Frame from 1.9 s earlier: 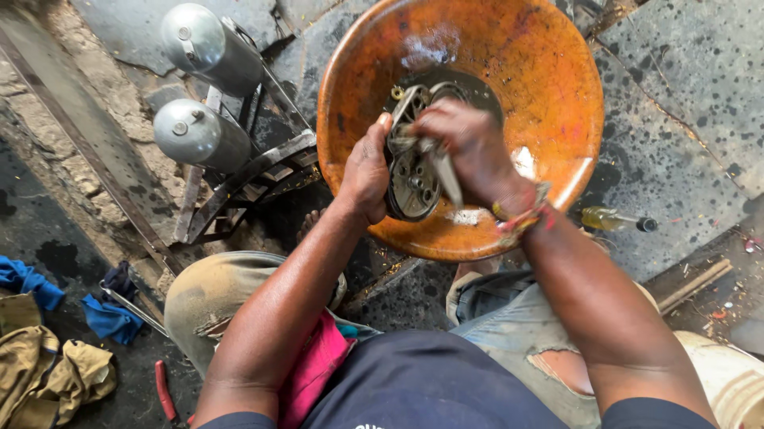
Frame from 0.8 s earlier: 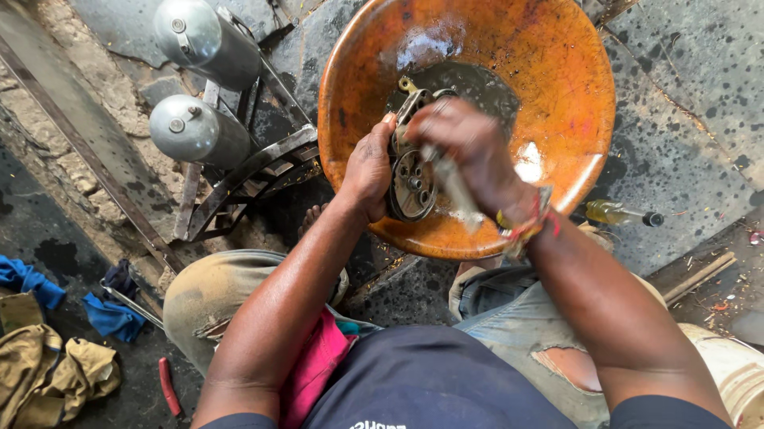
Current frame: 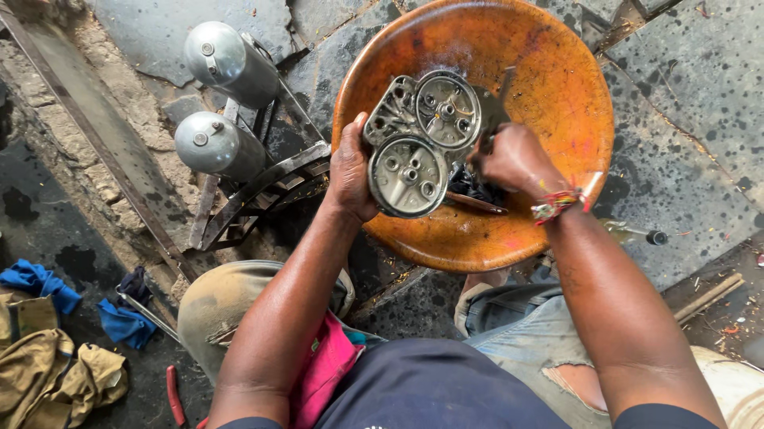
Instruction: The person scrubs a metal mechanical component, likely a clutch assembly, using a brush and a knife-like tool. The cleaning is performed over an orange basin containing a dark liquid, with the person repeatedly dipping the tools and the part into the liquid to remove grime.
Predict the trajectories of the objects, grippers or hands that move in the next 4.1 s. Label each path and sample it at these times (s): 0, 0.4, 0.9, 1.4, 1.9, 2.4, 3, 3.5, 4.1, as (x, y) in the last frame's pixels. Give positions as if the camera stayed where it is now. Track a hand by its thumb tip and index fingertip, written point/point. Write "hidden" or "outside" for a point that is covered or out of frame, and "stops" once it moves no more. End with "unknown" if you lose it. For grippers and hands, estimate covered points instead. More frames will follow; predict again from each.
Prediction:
metal housing with two round faces: (423, 139) (409, 132) (402, 118) (400, 120) (435, 146) (433, 163) (437, 173) (441, 159) (440, 159)
dark-handled cleaning brush: (501, 98) (489, 93) (472, 87) (454, 81) stops
yellow-handled knife: hidden hidden hidden hidden (581, 48) (477, 136) (504, 98) (504, 137) (516, 124)
left hand: (356, 114)/(390, 115) (334, 109)/(356, 111) (354, 115)/(378, 116) (350, 114)/(370, 109) (414, 149)/(420, 128) (416, 157)/(420, 142) (419, 163)/(424, 147) (420, 152)/(425, 140) (426, 155)/(430, 131)
right hand: (468, 159)/(484, 153) (479, 141)/(493, 127) (461, 151)/(469, 144) (455, 144)/(475, 152) (532, 79)/(543, 71) (439, 131)/(440, 123) (467, 114)/(459, 109) (458, 131)/(454, 118) (468, 122)/(463, 116)

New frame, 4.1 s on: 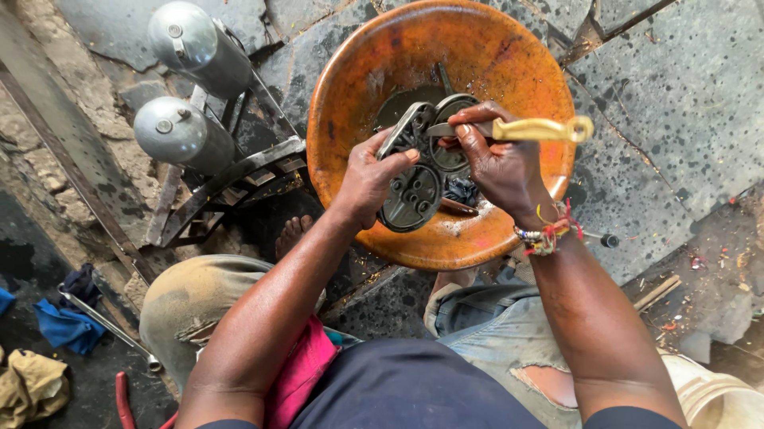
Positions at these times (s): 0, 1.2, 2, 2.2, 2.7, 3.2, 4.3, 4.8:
metal housing with two round faces: (427, 161) (426, 159) (429, 178) (425, 181) (426, 189) (424, 165) (432, 150) (428, 145)
yellow-handled knife: (504, 130) (459, 185) (504, 154) (497, 143) (496, 152) (491, 124) (475, 156) (473, 168)
left hand: (415, 156)/(418, 133) (410, 152)/(412, 134) (420, 167)/(426, 149) (417, 168)/(423, 152) (420, 177)/(428, 154) (412, 165)/(412, 132) (408, 159)/(410, 138) (408, 154)/(405, 125)
right hand: (458, 125)/(454, 120) (426, 156)/(416, 140) (453, 150)/(444, 141) (452, 146)/(438, 140) (449, 160)/(444, 151) (457, 132)/(447, 128) (428, 136)/(422, 126) (427, 146)/(420, 135)

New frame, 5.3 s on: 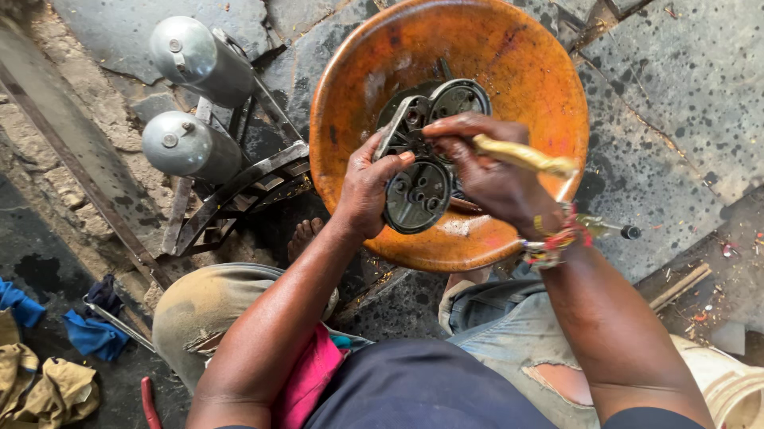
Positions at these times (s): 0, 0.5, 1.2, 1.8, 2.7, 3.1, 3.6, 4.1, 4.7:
metal housing with two round faces: (432, 155) (433, 158) (434, 165) (426, 161) (415, 149) (413, 148) (420, 153) stops
yellow-handled knife: (492, 148) (497, 130) (500, 122) (481, 158) (538, 116) (519, 118) (529, 122) (528, 118) (544, 106)
left hand: (405, 158)/(410, 124) (406, 161)/(411, 128) (408, 164)/(416, 140) (407, 166)/(412, 129) (386, 151)/(391, 115) (384, 153)/(389, 118) (391, 154)/(397, 120) (394, 157)/(400, 124) (400, 162)/(403, 124)
right hand: (445, 141)/(435, 132) (454, 132)/(447, 127) (455, 121)/(446, 117) (445, 147)/(433, 139) (491, 111)/(482, 108) (479, 116)/(470, 114) (481, 100)/(478, 86) (483, 95)/(480, 80) (504, 88)/(496, 77)

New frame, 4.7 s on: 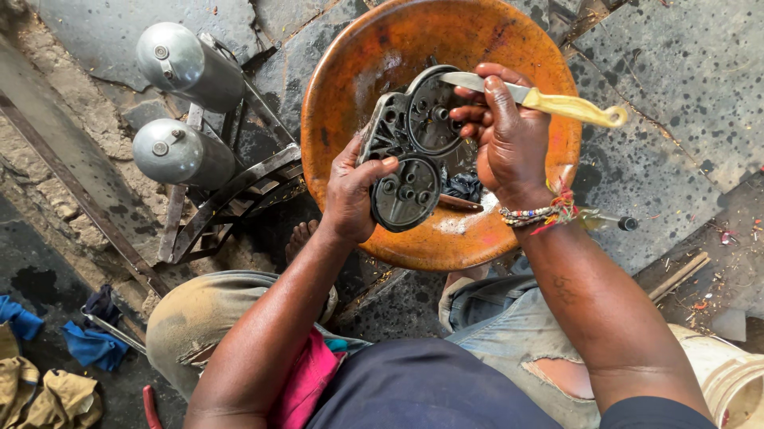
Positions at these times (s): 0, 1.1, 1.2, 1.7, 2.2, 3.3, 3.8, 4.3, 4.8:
metal housing with two round faces: (415, 149) (408, 145) (409, 145) (415, 146) (417, 148) (408, 141) (405, 146) (388, 130) (398, 137)
yellow-handled knife: (534, 99) (531, 107) (536, 105) (548, 101) (532, 113) (537, 127) (534, 110) (494, 115) (477, 152)
left hand: (391, 162)/(393, 124) (373, 150)/(375, 110) (373, 151)/(375, 110) (384, 155)/(384, 109) (388, 159)/(388, 114) (377, 155)/(374, 107) (375, 159)/(373, 110) (356, 143)/(352, 102) (382, 156)/(372, 107)
right hand: (492, 82)/(485, 72) (483, 88)/(478, 73) (491, 85)/(485, 71) (508, 79)/(503, 64) (472, 92)/(468, 85) (486, 99)/(486, 85) (488, 98)/(478, 93) (448, 118)/(438, 115) (428, 133)/(423, 121)

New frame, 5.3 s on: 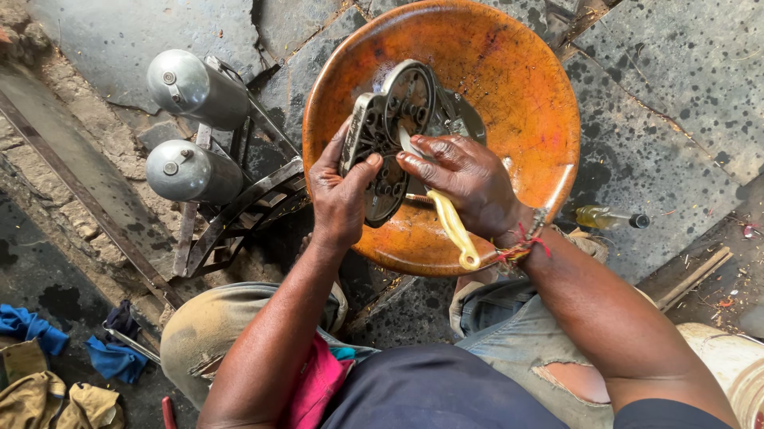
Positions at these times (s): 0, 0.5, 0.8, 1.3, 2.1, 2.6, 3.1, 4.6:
metal housing with two round faces: (389, 143) (387, 144) (391, 146) (393, 147) (392, 148) (400, 156) (409, 164) (401, 154)
yellow-handled knife: (437, 197) (505, 142) (497, 135) (499, 132) (506, 130) (514, 121) (472, 165) (498, 146)
left hand: (374, 162)/(361, 118) (369, 159)/(358, 116) (367, 161)/(359, 118) (367, 164)/(359, 121) (366, 161)/(357, 120) (371, 166)/(367, 124) (373, 170)/(376, 134) (365, 163)/(365, 124)
right hand: (417, 194)/(404, 157) (460, 124)/(454, 114) (456, 119)/(448, 109) (454, 109)/(449, 100) (465, 105)/(461, 95) (461, 100)/(461, 85) (450, 132)/(437, 111) (469, 106)/(468, 93)

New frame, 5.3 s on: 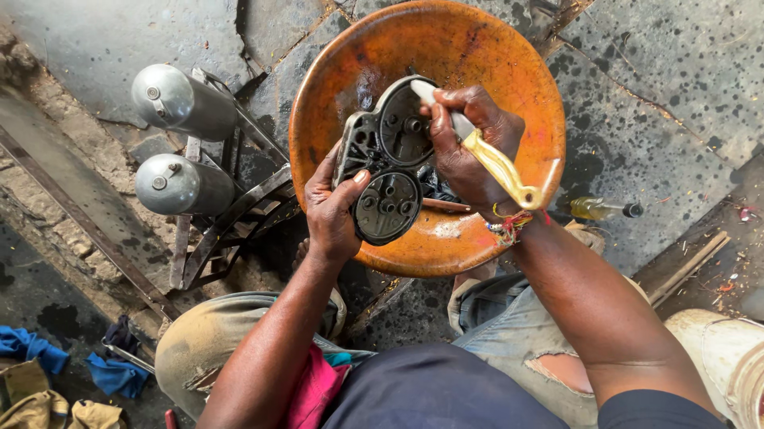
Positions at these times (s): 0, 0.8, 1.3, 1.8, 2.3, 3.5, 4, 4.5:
metal housing with two round faces: (392, 162) (389, 160) (389, 163) (393, 171) (388, 158) (396, 165) (368, 151) (388, 164)
yellow-handled knife: (474, 142) (450, 156) (494, 112) (501, 106) (501, 121) (496, 122) (454, 169) (450, 196)
left hand: (363, 178)/(355, 136) (361, 175)/(356, 132) (375, 184)/(362, 142) (384, 191)/(368, 151) (382, 192)/(363, 148) (372, 185)/(357, 146) (324, 155)/(329, 122) (349, 161)/(353, 130)
right hand: (438, 104)/(438, 98) (408, 127)/(401, 123) (445, 90)/(447, 94) (453, 86)/(453, 89) (457, 93)/(457, 97) (446, 88)/(444, 88) (400, 158)/(395, 151) (399, 170)/(399, 162)

